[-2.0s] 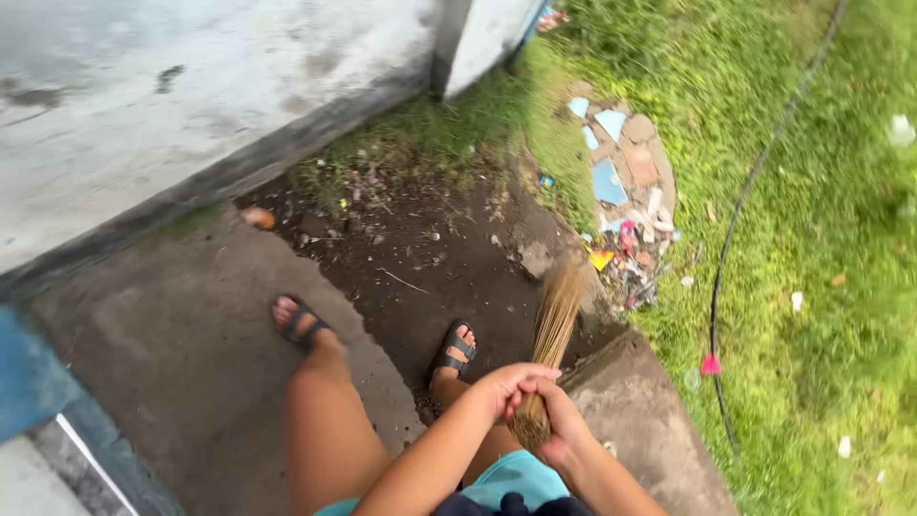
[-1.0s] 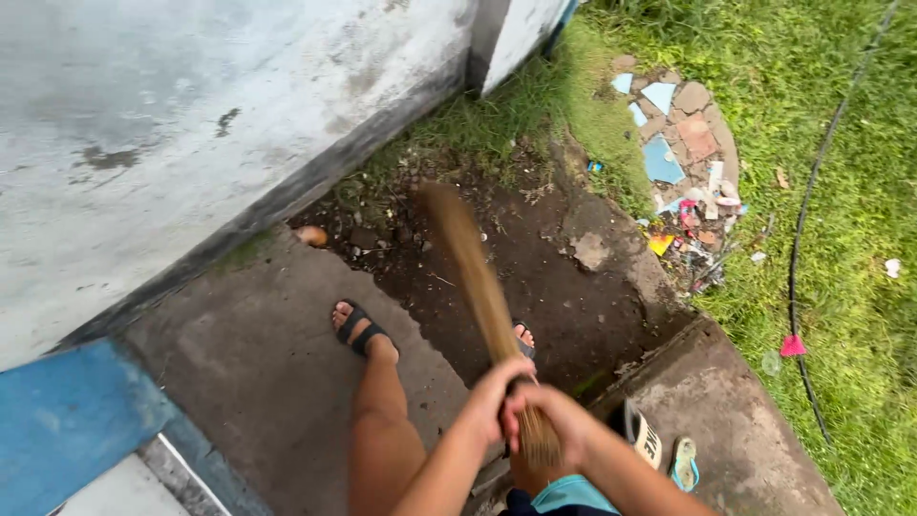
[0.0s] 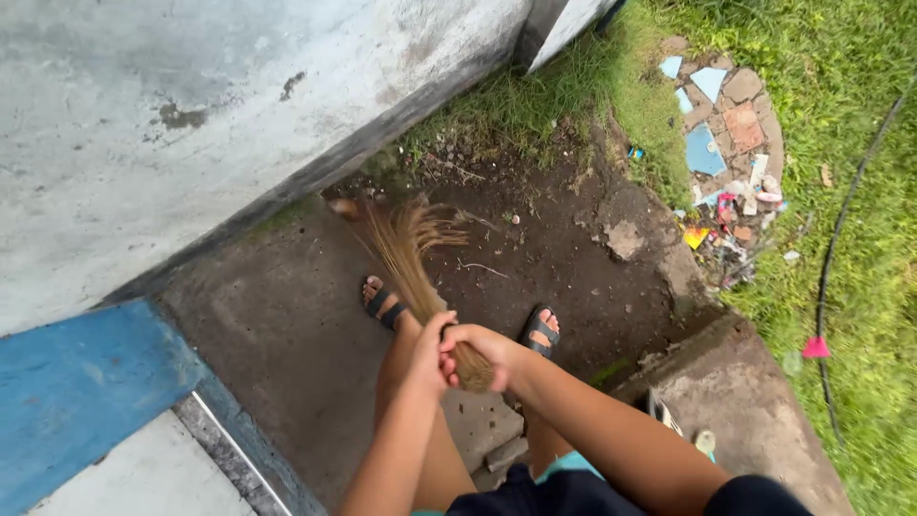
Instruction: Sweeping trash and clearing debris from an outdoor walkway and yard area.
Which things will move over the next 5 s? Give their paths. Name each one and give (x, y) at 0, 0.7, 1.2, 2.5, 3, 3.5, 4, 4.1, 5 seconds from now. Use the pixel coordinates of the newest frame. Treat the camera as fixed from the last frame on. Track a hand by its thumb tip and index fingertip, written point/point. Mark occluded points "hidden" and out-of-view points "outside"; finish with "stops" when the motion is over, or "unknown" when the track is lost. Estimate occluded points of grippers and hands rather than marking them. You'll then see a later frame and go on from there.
stick broom: (423, 294) (440, 313) (393, 299) (517, 332) (450, 327) (402, 333) (385, 342) (417, 279) (318, 374)
left hand: (448, 314)/(451, 331) (477, 344)/(484, 356) (443, 333)/(454, 351) (534, 392)/(537, 408) (494, 383)/(500, 409) (443, 392)/(459, 404) (415, 354)/(421, 347) (433, 308)/(437, 333) (325, 456)/(337, 438)
right hand: (445, 349)/(450, 360) (470, 390)/(472, 400) (448, 375)/(452, 388) (512, 434)/(511, 453) (490, 429)/(492, 441) (443, 443)/(447, 457) (418, 374)/(423, 386) (434, 340)/(439, 351) (308, 461)/(317, 471)

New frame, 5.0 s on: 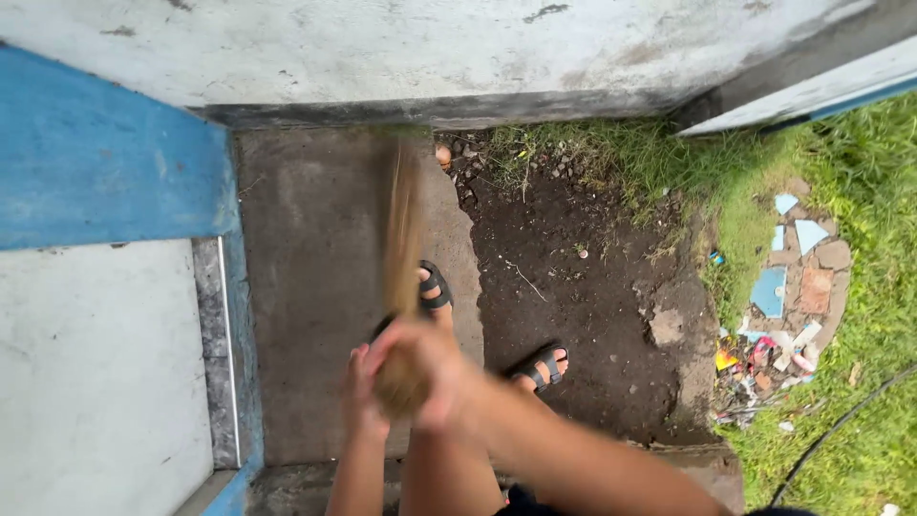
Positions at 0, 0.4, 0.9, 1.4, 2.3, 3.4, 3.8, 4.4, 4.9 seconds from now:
stick broom: (401, 272) (450, 215) (433, 280) (491, 356) (695, 377) (910, 368) (897, 363) outside outside
left hand: (354, 352)/(363, 344) (346, 339)/(356, 331) (355, 340)/(360, 335) (399, 326)/(398, 322) (512, 317)/(506, 310) (772, 279)/(755, 277) (831, 233)/(809, 232) (896, 272)/(868, 270) (900, 271)/(876, 270)
right hand: (379, 340)/(385, 353) (471, 275)/(469, 281) (469, 334)/(473, 337) (539, 399)/(541, 415) (662, 456)/(655, 443) (843, 373)/(838, 374) (851, 371)/(847, 375) (891, 375)/(884, 379) outside

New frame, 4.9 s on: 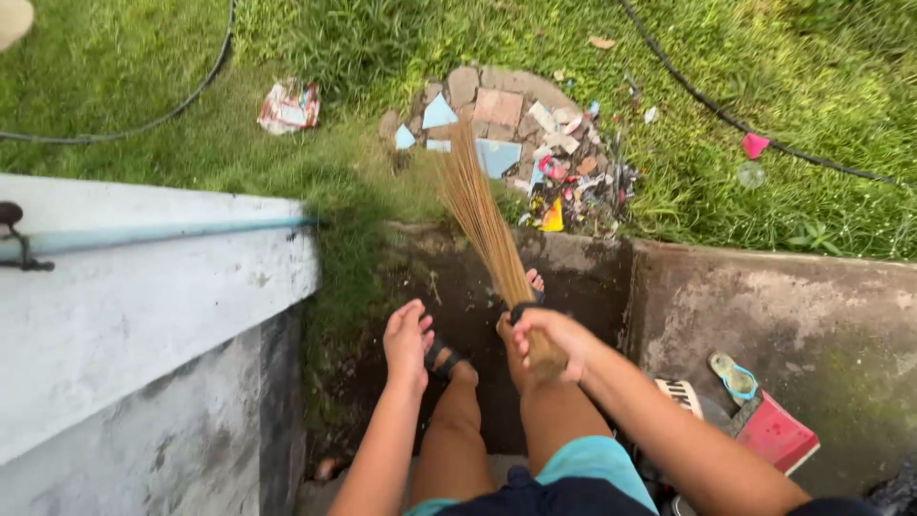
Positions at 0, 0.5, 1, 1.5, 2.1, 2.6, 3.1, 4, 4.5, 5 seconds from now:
stick broom: (494, 251) (503, 230) (533, 146) (514, 127) (330, 114) (329, 58) outside (466, 30) outside outside
red and white plastic packet: (288, 107) (288, 107) (288, 107) (288, 107) (288, 107) (258, 43) hidden hidden hidden hidden
left hand: (416, 310)/(420, 305) (394, 323)/(397, 319) (411, 286)/(414, 283) (432, 236)/(436, 237) (347, 178)/(353, 185) (321, 171)/(331, 182) (311, 149)/(322, 161) (353, 110)/(358, 118) (520, 23)/(519, 35) outside
right hand: (519, 329)/(517, 330) (501, 267)/(504, 271) (524, 185)/(528, 192) (524, 172)/(530, 176) (353, 190)/(357, 197) (359, 154)/(371, 144) (334, 97)/(343, 88) (482, 82)/(485, 88) outside outside

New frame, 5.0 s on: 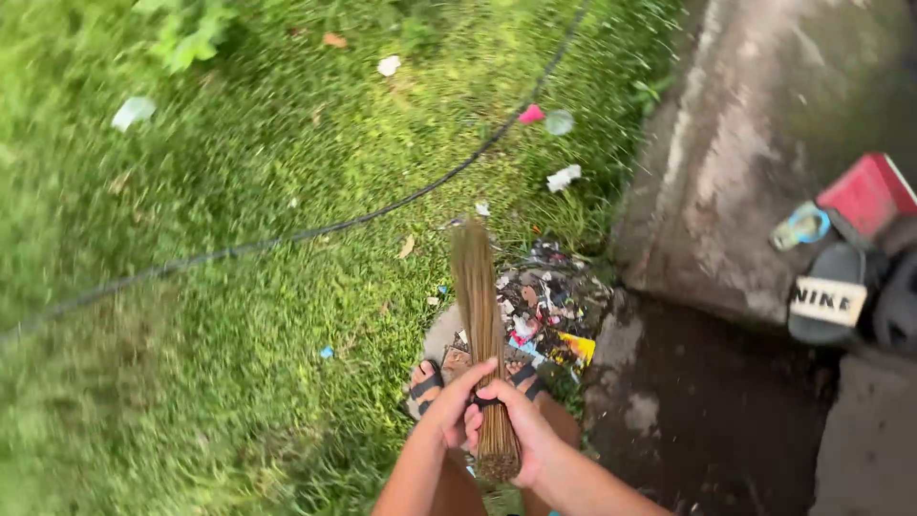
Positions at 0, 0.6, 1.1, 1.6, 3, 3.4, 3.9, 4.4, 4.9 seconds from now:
stick broom: (484, 341) (553, 377) (581, 391) (592, 360) (516, 418) (504, 353) (562, 367) (591, 374) (607, 389)
left hand: (485, 358)/(492, 377) (536, 396)/(531, 409) (566, 403)/(553, 418) (573, 374)/(557, 388) (518, 464)/(518, 483) (526, 410)/(526, 424) (571, 422)/(573, 431) (597, 427)/(583, 441) (596, 421)/(590, 439)
right hand: (477, 391)/(473, 403) (550, 402)/(543, 408) (572, 403)/(564, 412) (587, 384)/(582, 394) (500, 488)/(497, 504) (540, 439)/(539, 455) (573, 444)/(569, 459) (597, 448)/(596, 452) (593, 439)/(589, 443)

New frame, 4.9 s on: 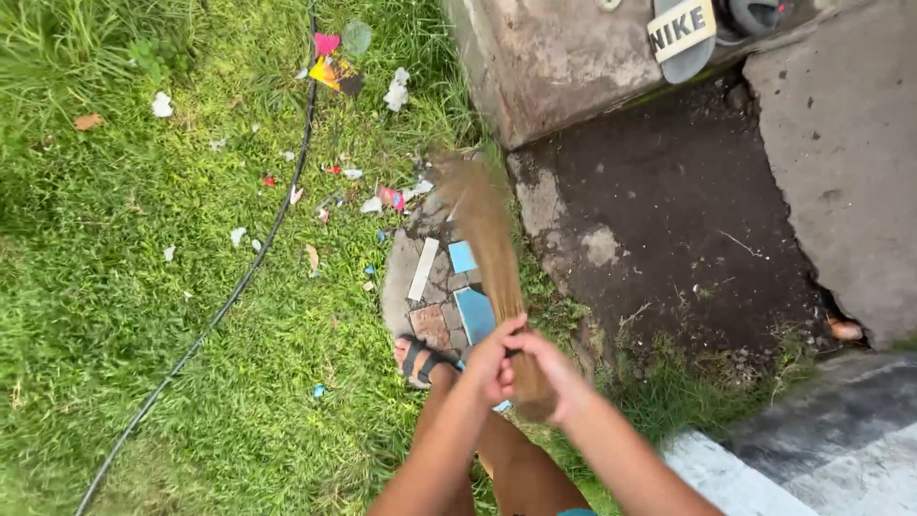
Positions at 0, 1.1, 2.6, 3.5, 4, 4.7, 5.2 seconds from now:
stick broom: (499, 280) (481, 354) (426, 336) (577, 168) (580, 40) outside outside
left hand: (511, 312)/(518, 330) (485, 389)/(494, 401) (458, 379)/(472, 393) (623, 285)/(605, 292) (523, 9)/(525, 28) outside outside
right hand: (505, 336)/(504, 343) (458, 444)/(457, 443) (453, 430)/(449, 428) (604, 344)/(590, 352) (559, 106)/(560, 129) outside outside

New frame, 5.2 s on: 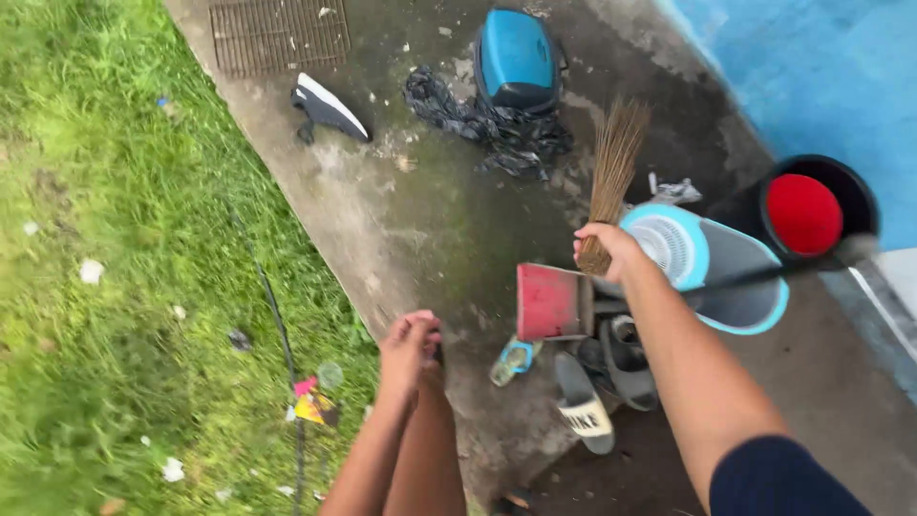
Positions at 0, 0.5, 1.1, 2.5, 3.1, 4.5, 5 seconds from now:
stick broom: (610, 186) (505, 184) outside outside outside outside outside
blue and black lidded trash bin: (516, 62) (516, 62) (516, 62) (516, 62) (518, 49) outside outside
black plastic bag: (494, 126) (494, 126) (494, 126) (494, 126) (494, 126) (517, 47) (482, 10)
left hand: (424, 323)/(431, 319) (381, 202)/(391, 204) (393, 96)/(392, 101) (425, 59)/(413, 65) (430, 64)/(419, 66) (392, 16)/(379, 15) outside
right hand: (577, 235)/(579, 239) (565, 244)/(558, 219) (382, 137)/(389, 94) (517, 58)/(520, 78) (525, 76)/(518, 94) (542, 23)/(553, 20) outside

